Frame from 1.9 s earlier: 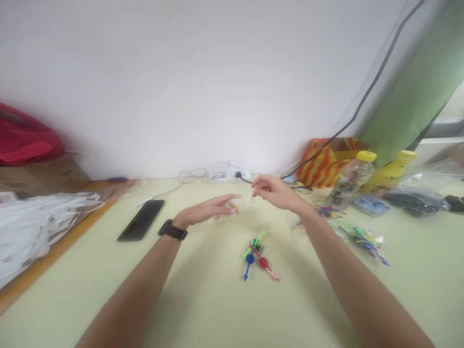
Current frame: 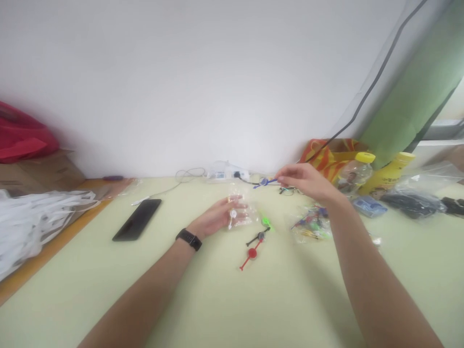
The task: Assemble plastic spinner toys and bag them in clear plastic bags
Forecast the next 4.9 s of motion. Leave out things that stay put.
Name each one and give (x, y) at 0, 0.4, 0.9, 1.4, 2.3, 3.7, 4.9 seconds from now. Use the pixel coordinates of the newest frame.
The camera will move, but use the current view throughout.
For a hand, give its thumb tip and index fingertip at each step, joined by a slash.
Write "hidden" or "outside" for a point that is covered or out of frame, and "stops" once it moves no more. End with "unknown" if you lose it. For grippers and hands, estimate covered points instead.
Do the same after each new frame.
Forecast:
clear plastic bag: (241, 207) (247, 214) (249, 216) (250, 215) (235, 203) (248, 212) (230, 206)
yellow plastic spinner: hidden (238, 213) (242, 216) (242, 213) (227, 202) (242, 209) hidden
blue plastic spinner: (265, 182) (264, 180) (263, 185) (256, 213) (235, 205) (252, 214) (234, 213)
green plastic spinner: (265, 222) (265, 222) (265, 222) (265, 222) (266, 222) (264, 191) (245, 208)
left hand: (240, 202)/(244, 198) (249, 221)/(254, 206) (254, 229)/(258, 208) (255, 227)/(259, 206) (243, 207)/(239, 197) (261, 223)/(257, 205) (239, 205)/(236, 201)
right hand: (278, 180)/(277, 181) (271, 171)/(271, 171) (271, 171)/(270, 170) (260, 187)/(257, 191) (263, 217)/(258, 213) (271, 182)/(266, 176) (260, 209)/(261, 214)

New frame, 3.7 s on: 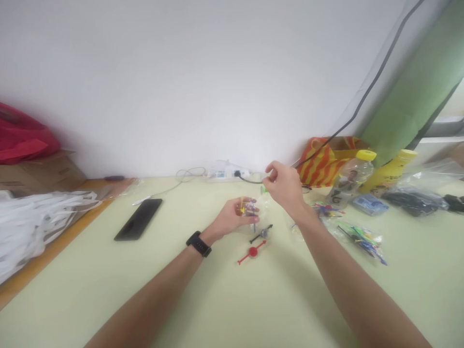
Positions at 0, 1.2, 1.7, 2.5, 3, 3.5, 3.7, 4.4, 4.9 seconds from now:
clear plastic bag: (247, 211) (230, 205) (228, 212) (233, 219) (233, 219) (234, 219) (234, 219) (233, 216) (229, 211)
yellow plastic spinner: (242, 208) hidden (217, 216) (226, 224) (226, 224) (227, 223) (228, 224) (226, 222) (224, 215)
blue plastic spinner: (252, 213) (234, 211) (230, 218) (235, 226) (235, 225) (236, 223) (237, 223) (237, 220) (231, 217)
green plastic spinner: (264, 189) (244, 206) (244, 213) (243, 225) (243, 224) (244, 223) (245, 223) (242, 218) (235, 213)
black plastic spinner: (263, 233) (263, 233) (270, 222) (237, 185) (234, 189) (235, 198) (240, 192) (239, 205) (236, 209)
left hand: (261, 221)/(257, 203) (239, 203)/(236, 199) (239, 221)/(235, 211) (246, 232)/(242, 213) (247, 231)/(243, 211) (246, 231)/(243, 211) (247, 232)/(243, 213) (243, 223)/(239, 206) (239, 219)/(233, 202)
right hand: (270, 180)/(266, 174) (260, 207)/(261, 212) (272, 228)/(272, 227) (246, 178)/(242, 174) (243, 184)/(238, 181) (245, 191)/(239, 190) (249, 188)/(243, 183) (247, 185)/(250, 187) (250, 254)/(247, 258)

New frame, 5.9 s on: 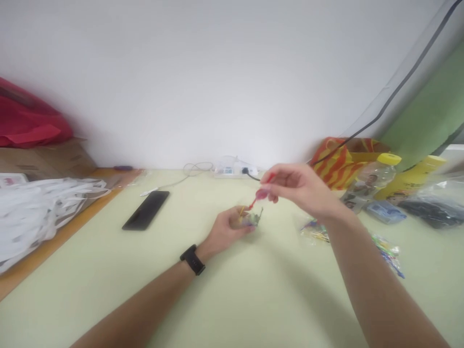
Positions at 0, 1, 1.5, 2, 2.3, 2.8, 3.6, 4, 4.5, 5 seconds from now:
clear plastic bag: (250, 216) (247, 212) (251, 221) (257, 241) (258, 248) (258, 240) (273, 239) (265, 247) (259, 254) (261, 254)
blue plastic spinner: (244, 218) (247, 221) (251, 232) (263, 256) (263, 264) (261, 251) (281, 252) (270, 262) (264, 270) (265, 268)
green plastic spinner: (254, 219) (252, 214) (259, 231) (268, 253) (268, 258) (275, 255) (288, 248) (278, 259) (273, 266) (273, 264)
black plastic spinner: (259, 217) (255, 213) (257, 221) (267, 242) (267, 247) (268, 240) (280, 247) (270, 251) (264, 257) (265, 256)
red plastic spinner: (261, 194) hidden hidden (249, 249) (249, 255) (249, 243) (264, 249) (252, 252) (246, 262) (247, 259)
left hand: (256, 228)/(252, 216) (255, 226)/(250, 216) (252, 220)/(251, 222) (254, 221)/(255, 231) (257, 226)/(255, 232) (258, 222)/(257, 224) (267, 244)/(270, 218) (261, 228)/(260, 231) (254, 228)/(252, 230) (249, 222)/(252, 217)
right hand: (263, 190)/(262, 190) (251, 191)/(246, 190) (260, 206)/(255, 201) (270, 223)/(272, 228) (271, 221)/(271, 227) (275, 221)/(271, 224) (285, 225)/(281, 229) (277, 219)/(274, 226) (270, 225)/(267, 230) (278, 224)/(272, 223)

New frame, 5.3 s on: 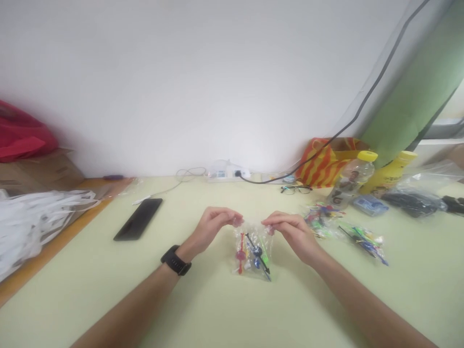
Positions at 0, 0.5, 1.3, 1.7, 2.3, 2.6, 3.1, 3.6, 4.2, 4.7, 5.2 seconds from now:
clear plastic bag: (253, 252) (253, 249) (257, 261) (255, 259) (253, 254) (252, 255) (251, 250) (253, 247) (254, 247) (259, 252) (254, 249)
blue plastic spinner: (257, 263) (256, 261) (260, 273) (260, 271) (258, 266) (256, 267) (254, 261) (256, 257) (258, 257) (263, 261) (260, 259)
green plastic spinner: (265, 258) (264, 257) (269, 269) (269, 268) (266, 261) (264, 261) (262, 257) (265, 254) (266, 254) (271, 258) (267, 255)
black plastic spinner: (257, 251) (257, 250) (260, 261) (260, 258) (258, 253) (256, 255) (255, 249) (257, 246) (258, 246) (262, 250) (259, 247)
red plastic spinner: (241, 255) (240, 254) (243, 268) (243, 264) (241, 261) (239, 259) (239, 252) (240, 250) (242, 251) (246, 257) (243, 252)
left hand: (237, 216)/(243, 221) (248, 219)/(248, 219) (256, 228)/(254, 236) (249, 229)/(246, 232) (245, 225)/(242, 229) (244, 220)/(241, 224) (243, 223)/(244, 224) (239, 222)/(242, 221) (246, 223)/(246, 210) (251, 226)/(252, 230) (244, 224)/(241, 228)
right hand: (273, 224)/(264, 227) (266, 226)/(264, 221) (261, 230)/(259, 240) (264, 229)/(265, 239) (266, 226)/(263, 225) (262, 228)/(262, 232) (264, 227)/(261, 225) (270, 227)/(265, 222) (268, 225)/(263, 218) (262, 227)/(262, 233) (266, 224)/(262, 222)

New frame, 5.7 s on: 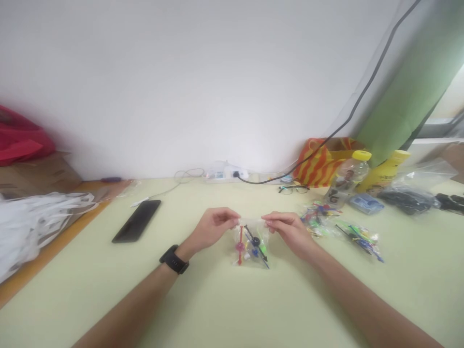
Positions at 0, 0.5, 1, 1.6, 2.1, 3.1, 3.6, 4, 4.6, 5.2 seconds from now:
clear plastic bag: (251, 244) (250, 242) (250, 242) (252, 243) (247, 249) (249, 245) (247, 244) (254, 244) (251, 242) (257, 252)
left hand: (240, 222)/(241, 223) (234, 220)/(240, 222) (242, 222)/(244, 219) (242, 221)/(242, 226) (248, 226)/(248, 230) (240, 223)/(239, 226) (239, 221)/(240, 222) (240, 225)/(240, 227) (241, 225)/(241, 225) (249, 231)/(247, 236)
right hand: (267, 224)/(262, 221) (268, 223)/(262, 224) (264, 223)/(260, 217) (261, 224)/(261, 228) (260, 228)/(258, 235) (261, 226)/(259, 224) (261, 229)/(258, 220) (263, 223)/(260, 220) (263, 225)/(259, 226) (258, 233)/(257, 239)

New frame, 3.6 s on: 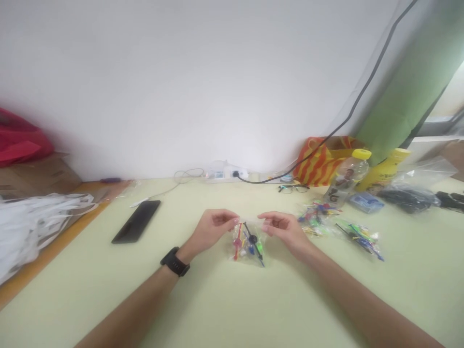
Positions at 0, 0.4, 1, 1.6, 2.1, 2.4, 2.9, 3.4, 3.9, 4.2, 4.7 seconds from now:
clear plastic bag: (247, 243) (254, 242) (251, 240) (257, 251) (252, 234) (249, 226) (291, 203) stops
blue plastic spinner: (252, 249) (257, 249) (256, 246) (262, 257) (255, 239) hidden hidden hidden hidden hidden hidden
green plastic spinner: (260, 247) (265, 246) (263, 244) (270, 253) (263, 236) hidden hidden hidden hidden hidden hidden
black plastic spinner: (252, 239) (257, 239) (255, 236) (262, 246) (255, 231) hidden hidden hidden hidden hidden hidden
red plastic spinner: (237, 243) (241, 244) (240, 242) (246, 252) (241, 236) hidden hidden hidden hidden hidden hidden
left hand: (239, 220)/(240, 221) (240, 224)/(240, 226) (241, 224)/(241, 224) (249, 230)/(247, 234) (240, 222)/(239, 225) (235, 220)/(234, 223) (236, 230)/(239, 231) (242, 234)/(251, 230) (245, 235)/(249, 238) (241, 241)/(241, 249) (240, 246)/(236, 249)
right hand: (261, 228)/(258, 219) (263, 222)/(260, 219) (263, 224)/(259, 224) (258, 232)/(257, 237) (265, 223)/(258, 222) (259, 241)/(251, 243) (282, 220)/(283, 226) (251, 259)/(243, 246) (250, 252)/(248, 236) (253, 253)/(244, 245) (252, 256)/(244, 248)

